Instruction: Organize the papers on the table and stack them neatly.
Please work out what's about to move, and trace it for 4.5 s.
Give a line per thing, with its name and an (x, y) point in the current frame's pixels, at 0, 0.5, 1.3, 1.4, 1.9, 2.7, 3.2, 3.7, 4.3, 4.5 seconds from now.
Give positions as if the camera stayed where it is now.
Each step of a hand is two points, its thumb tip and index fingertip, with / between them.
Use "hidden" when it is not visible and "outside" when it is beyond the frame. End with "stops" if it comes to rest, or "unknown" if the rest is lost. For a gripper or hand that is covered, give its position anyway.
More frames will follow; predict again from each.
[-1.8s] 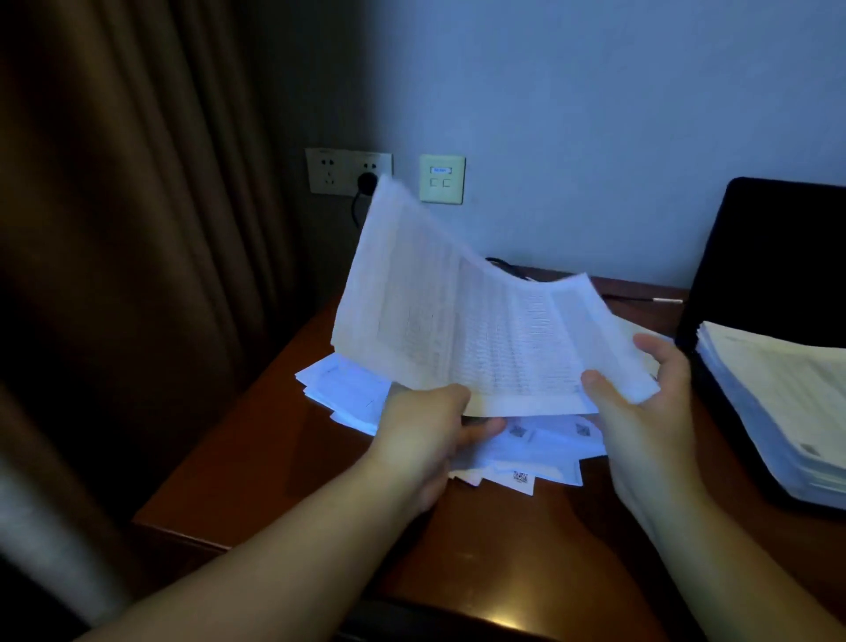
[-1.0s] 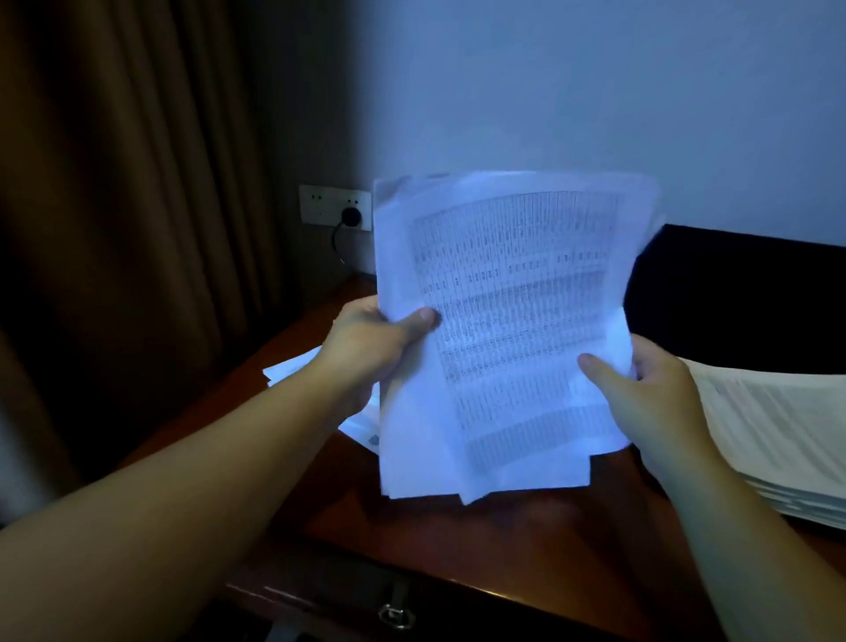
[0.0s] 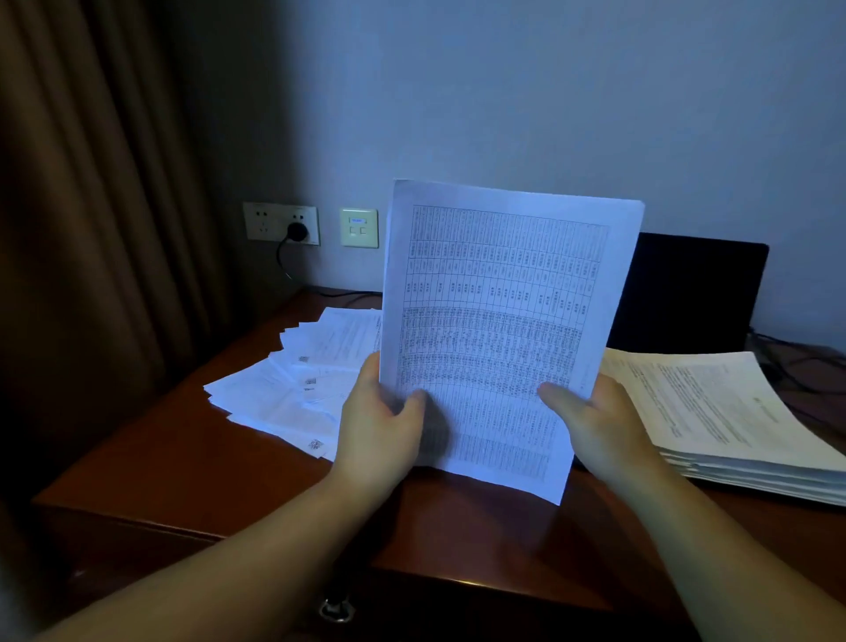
sheaf of papers printed with a table: (496, 338) (607, 307) (730, 377) (724, 381) (700, 383) (573, 371) stops
bundle of contract pages with title: (330, 347) (330, 347) (330, 347) (330, 347) (330, 347) (330, 347) (330, 347) (385, 352) stops
left hand: (417, 388)/(410, 359) (468, 356)/(464, 336) (608, 386)/(627, 382) (602, 389)/(623, 389) (589, 398)/(597, 403) (409, 354)/(393, 315) (359, 386)/(375, 363) (312, 346)/(301, 329) (314, 364)/(298, 344) (331, 373)/(300, 341)
right hand: (532, 380)/(520, 378) (632, 363)/(619, 366) (698, 399)/(678, 404) (698, 397)/(676, 411) (689, 394)/(665, 428) (480, 360)/(510, 319) (450, 380)/(443, 345) (447, 378)/(440, 356) (437, 376)/(426, 357) (435, 380)/(418, 357)

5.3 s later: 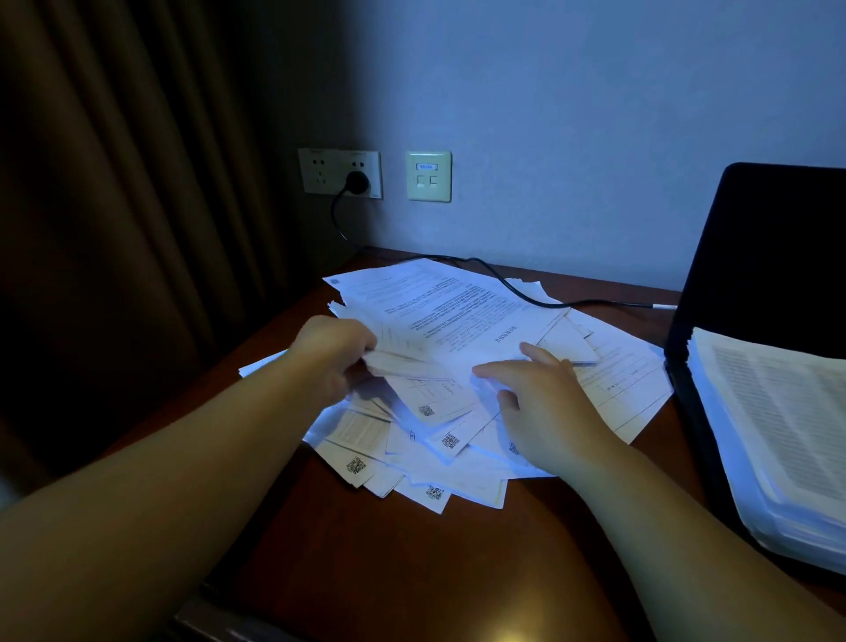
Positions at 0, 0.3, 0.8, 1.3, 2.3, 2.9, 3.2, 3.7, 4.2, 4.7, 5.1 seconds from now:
bundle of contract pages with title: (443, 324) (438, 329) (431, 335) (423, 342) (424, 318) (434, 316) (434, 316) (394, 327) (420, 320) (433, 324) (442, 341)
left hand: (368, 351)/(372, 342) (359, 370)/(376, 342) (351, 337)/(349, 349) (351, 353)/(337, 334) (469, 356)/(453, 346) (462, 369)/(434, 323) (444, 357)/(430, 336) (350, 395)/(342, 362) (346, 411)/(356, 378) (370, 388)/(368, 361) (383, 392)/(373, 363)
right hand: (509, 387)/(472, 367) (525, 383)/(500, 342) (532, 395)/(482, 361) (496, 385)/(473, 357) (500, 388)/(509, 401) (485, 383)/(455, 369) (499, 360)/(480, 344) (541, 348)/(537, 339) (560, 373)/(548, 354) (558, 366)/(550, 343) (583, 363)/(580, 346)

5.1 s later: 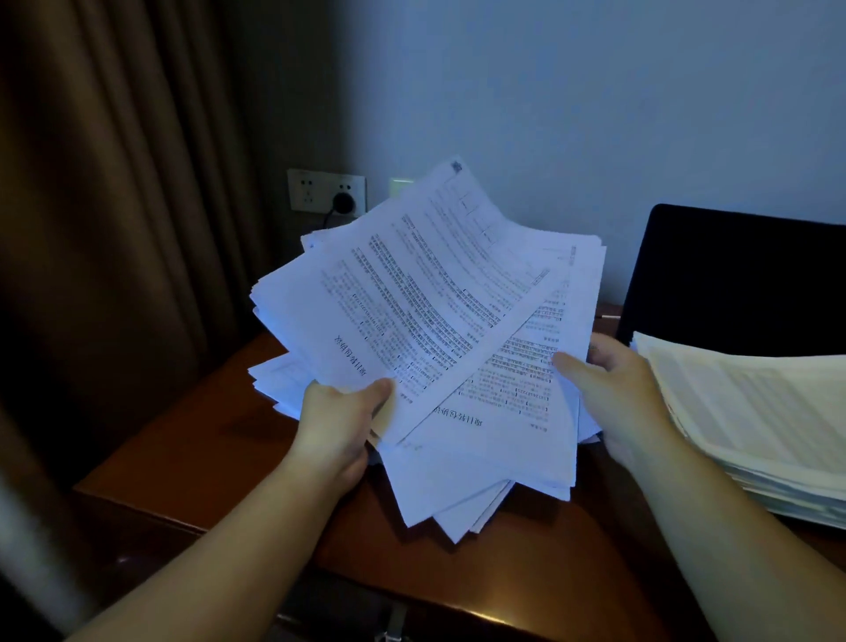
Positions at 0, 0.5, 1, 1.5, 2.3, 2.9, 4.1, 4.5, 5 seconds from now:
bundle of contract pages with title: (443, 338) (445, 348) (457, 356) (462, 365) (514, 387) (520, 409) (491, 411) (484, 364) (514, 422)
thin sheaf of text pages: hidden hidden hidden hidden (383, 358) (364, 344) (371, 429) (414, 463) (412, 402)
left hand: (392, 382)/(384, 357) (399, 374)/(389, 361) (393, 370)/(385, 353) (420, 386)/(409, 361) (356, 351)/(364, 351) (387, 388)/(385, 364) (347, 352)/(361, 345) (379, 366)/(385, 354) (367, 357)/(388, 350)
right hand: (554, 355)/(552, 341) (555, 344)/(570, 341) (602, 342)/(607, 373) (540, 352)/(553, 342) (627, 350)/(602, 324) (633, 388)/(612, 357) (569, 338)/(554, 324) (573, 277)/(543, 263) (481, 291)/(470, 303)

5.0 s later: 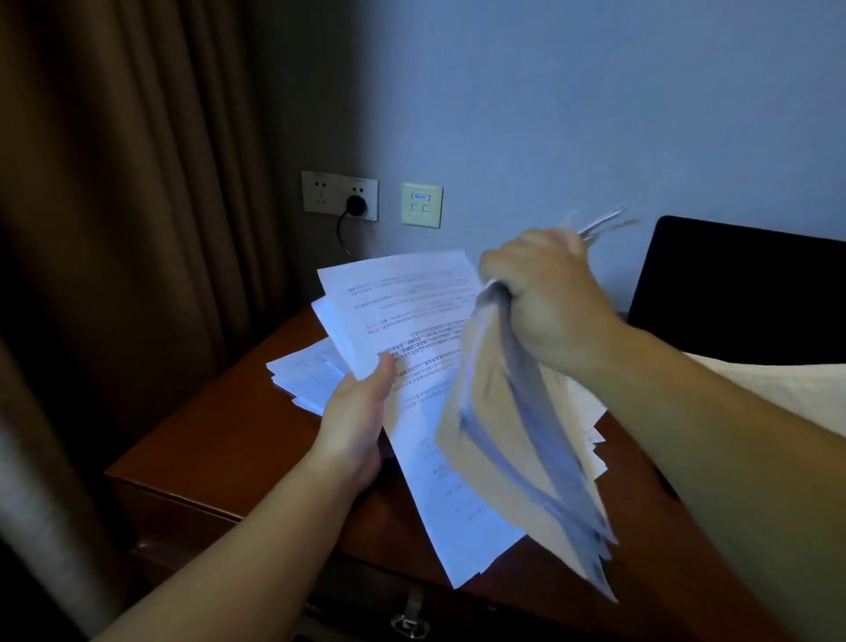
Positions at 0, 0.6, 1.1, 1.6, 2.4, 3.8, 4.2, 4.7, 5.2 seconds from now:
bundle of contract pages with title: (529, 417) (495, 485) (486, 504) (502, 497) (540, 285) (557, 311) (550, 333) (550, 292) (540, 290)
thin sheaf of text pages: (430, 397) (488, 493) stops
left hand: (386, 354)/(405, 348) (383, 362)/(345, 323) (429, 381)/(468, 420) (430, 446)/(462, 404) (440, 291)/(435, 265) (423, 295)/(419, 276) (438, 293)/(440, 280) (480, 318)/(480, 289) (459, 308)/(455, 269)
right hand: (500, 293)/(489, 304) (442, 392)/(423, 408) (433, 404)/(433, 360) (470, 402)/(479, 362) (599, 307)/(602, 286) (635, 340)/(638, 323) (621, 335)/(627, 317) (607, 316)/(611, 273) (587, 321)/(595, 275)

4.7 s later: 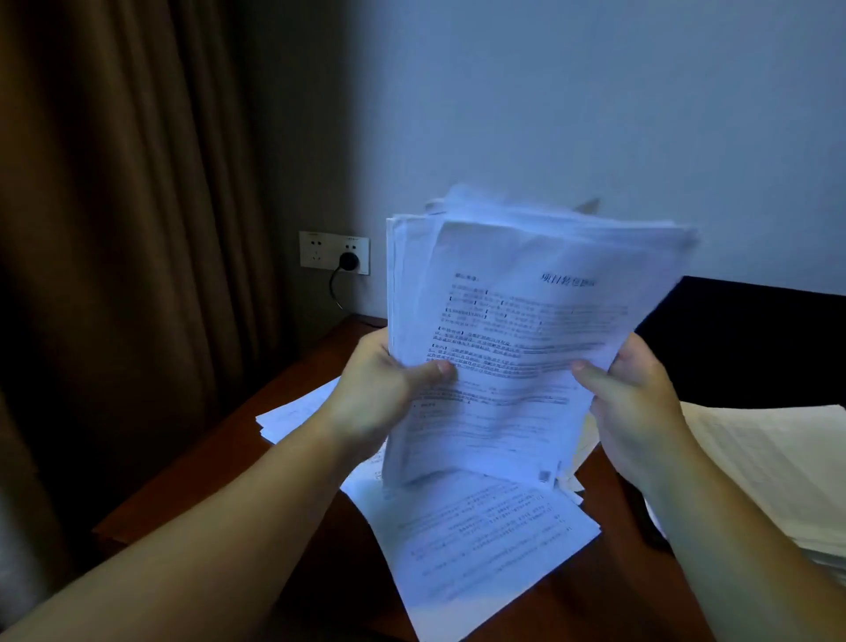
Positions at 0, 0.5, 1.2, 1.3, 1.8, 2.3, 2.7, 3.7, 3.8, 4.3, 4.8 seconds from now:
bundle of contract pages with title: (516, 347) (503, 346) (499, 325) (497, 362) (499, 357) (596, 379) (690, 440) (729, 444) (731, 444) (704, 440) (709, 416)
left hand: (451, 373)/(451, 345) (431, 363)/(426, 327) (416, 330)/(414, 343) (424, 346)/(425, 335) (428, 335)/(407, 302) (539, 314)/(536, 297) (720, 345)/(693, 210) (745, 330)/(750, 250) (758, 329)/(769, 248) (714, 414)/(660, 331) (646, 475)/(673, 460)
right hand: (571, 368)/(572, 328) (552, 373)/(555, 330) (541, 339)/(544, 335) (535, 355)/(535, 344) (537, 383)/(535, 356) (686, 402)/(685, 379) outside outside outside outside outside

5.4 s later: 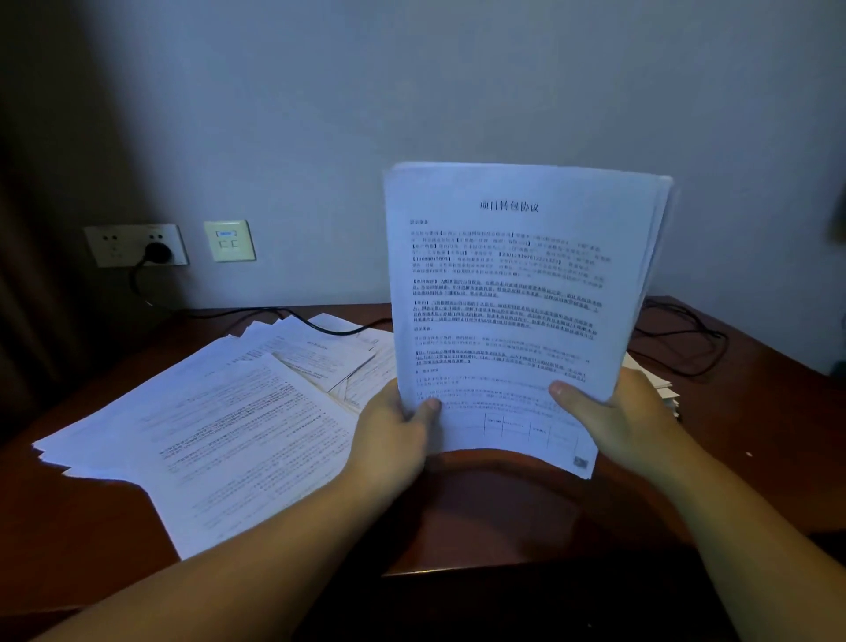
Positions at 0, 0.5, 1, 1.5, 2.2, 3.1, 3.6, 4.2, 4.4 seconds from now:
bundle of contract pages with title: (516, 318) (543, 323) (569, 340) (556, 342) (555, 358) stops
thin sheaf of text pages: (245, 450) (245, 450) (245, 450) (245, 450) (245, 450) (237, 462) (264, 434) (281, 417) (276, 418)
left hand: (428, 396)/(431, 381) (419, 323)/(402, 307) (455, 344)/(469, 340) (456, 360)/(465, 360) (402, 367)/(388, 346) (215, 449)/(221, 436) (185, 434)/(180, 403) (180, 413)/(168, 386) (184, 420)/(163, 393)
right hand: (549, 383)/(545, 365) (561, 366)/(546, 360) (538, 373)/(522, 368) (523, 371)/(504, 360) (425, 356)/(411, 393) (300, 394)/(316, 380) (338, 387)/(328, 381) (369, 389)/(354, 382) (368, 390)/(351, 388)

